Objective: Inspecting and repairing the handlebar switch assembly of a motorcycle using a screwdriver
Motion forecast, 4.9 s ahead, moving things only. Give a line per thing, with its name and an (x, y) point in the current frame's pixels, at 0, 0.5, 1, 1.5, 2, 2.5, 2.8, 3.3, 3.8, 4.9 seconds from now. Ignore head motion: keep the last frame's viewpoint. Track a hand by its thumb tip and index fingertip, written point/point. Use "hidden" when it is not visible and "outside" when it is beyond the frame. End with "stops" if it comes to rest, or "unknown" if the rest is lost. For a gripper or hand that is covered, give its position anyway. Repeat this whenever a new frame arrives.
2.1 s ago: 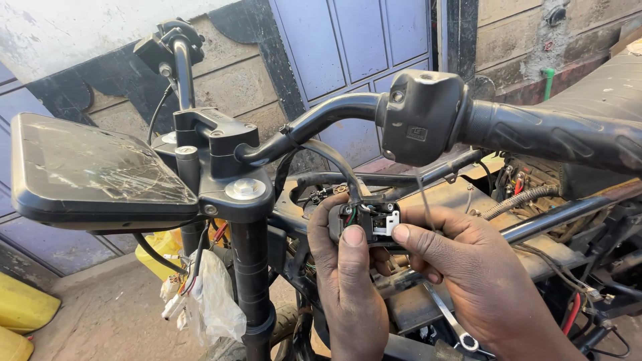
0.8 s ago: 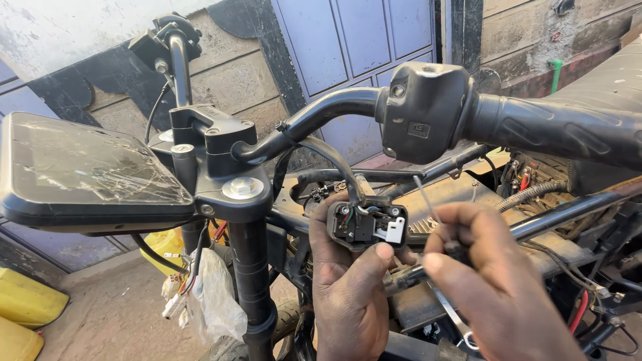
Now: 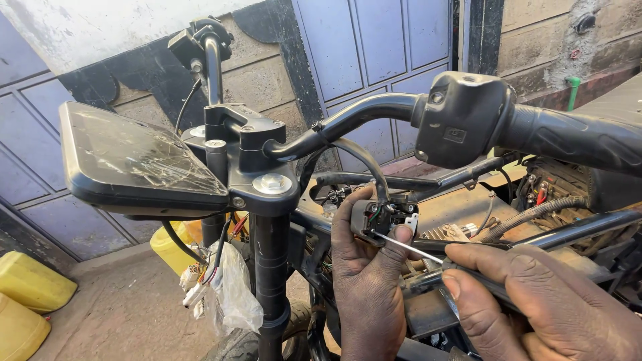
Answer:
black handlebar switch housing: (384, 221) (380, 222) (382, 223) (384, 224) (395, 227) (397, 229) (394, 228) (389, 231) (392, 227) (384, 227)
black-handled screwdriver: (448, 265) (441, 267) (447, 264) (444, 268) (530, 260) (481, 237) (478, 231) (476, 231) (475, 228) (452, 232)
left hand: (407, 229)/(369, 193) (405, 227)/(365, 192) (406, 229)/(366, 194) (410, 229)/(367, 196) (416, 242)/(374, 193) (410, 254)/(379, 199) (409, 253)/(377, 202) (403, 251)/(372, 202) (407, 249)/(377, 202) (407, 254)/(373, 207)
right hand: (458, 269)/(455, 240) (449, 272)/(447, 245) (452, 276)/(450, 244) (447, 282)/(437, 263) (508, 260)/(516, 245) (433, 230)/(413, 235) (430, 234)/(417, 236) (424, 234)/(406, 234) (428, 232)/(414, 196) (427, 234)/(424, 222)

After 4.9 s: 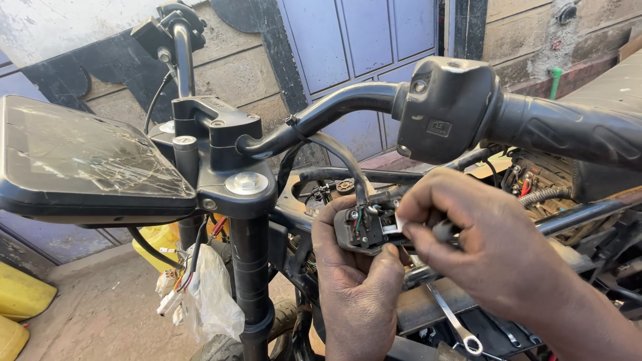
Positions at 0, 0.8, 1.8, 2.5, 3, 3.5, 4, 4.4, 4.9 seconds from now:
black handlebar switch housing: (370, 227) (370, 230) (372, 224) (365, 223) (369, 224) (376, 225) (383, 222) (386, 221) (385, 217)
black-handled screwdriver: (442, 231) (445, 207) (421, 191) (415, 207) (418, 210) (419, 196) (429, 202) (427, 211) (425, 212)
left hand: (395, 254)/(359, 205) (393, 251)/(357, 205) (399, 241)/(357, 195) (383, 232)/(349, 196) (381, 230)/(348, 197) (400, 238)/(356, 197) (410, 244)/(362, 193) (414, 243)/(366, 198) (391, 240)/(363, 189)
right hand: (416, 233)/(412, 221) (406, 228)/(406, 212) (402, 223)/(369, 208) (403, 227)/(362, 208) (400, 231)/(354, 211) (407, 218)/(366, 200) (413, 219)/(372, 209) (401, 225)/(377, 213) (396, 224)/(373, 203)

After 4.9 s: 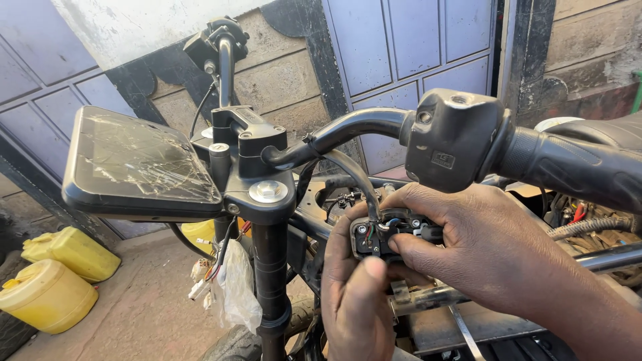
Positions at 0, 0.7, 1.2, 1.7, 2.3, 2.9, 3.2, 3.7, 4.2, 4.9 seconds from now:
black handlebar switch housing: (388, 235) (395, 235) (372, 244) (354, 257) (362, 253) (363, 251) (363, 252) (366, 248) (369, 250) (374, 251)
black-handled screwdriver: (431, 233) (439, 228) (422, 232) (438, 227) (528, 280) (444, 298) (428, 300) (429, 301) (431, 303) (438, 298)
left hand: (385, 260)/(370, 204) (386, 250)/(366, 206) (369, 259)/(330, 217) (351, 267)/(314, 222) (354, 265)/(319, 215) (356, 264)/(317, 217) (357, 263)/(321, 216) (361, 269)/(331, 219) (362, 266)/(330, 220) (362, 265)/(335, 219)
right hand: (399, 242)/(381, 218) (406, 240)/(387, 227) (384, 243)/(381, 245) (397, 241)/(395, 228) (567, 281)/(550, 267) (459, 315)/(460, 279) (450, 318)/(427, 298) (452, 316)/(431, 259) (450, 317)/(428, 236) (438, 294)/(423, 264)

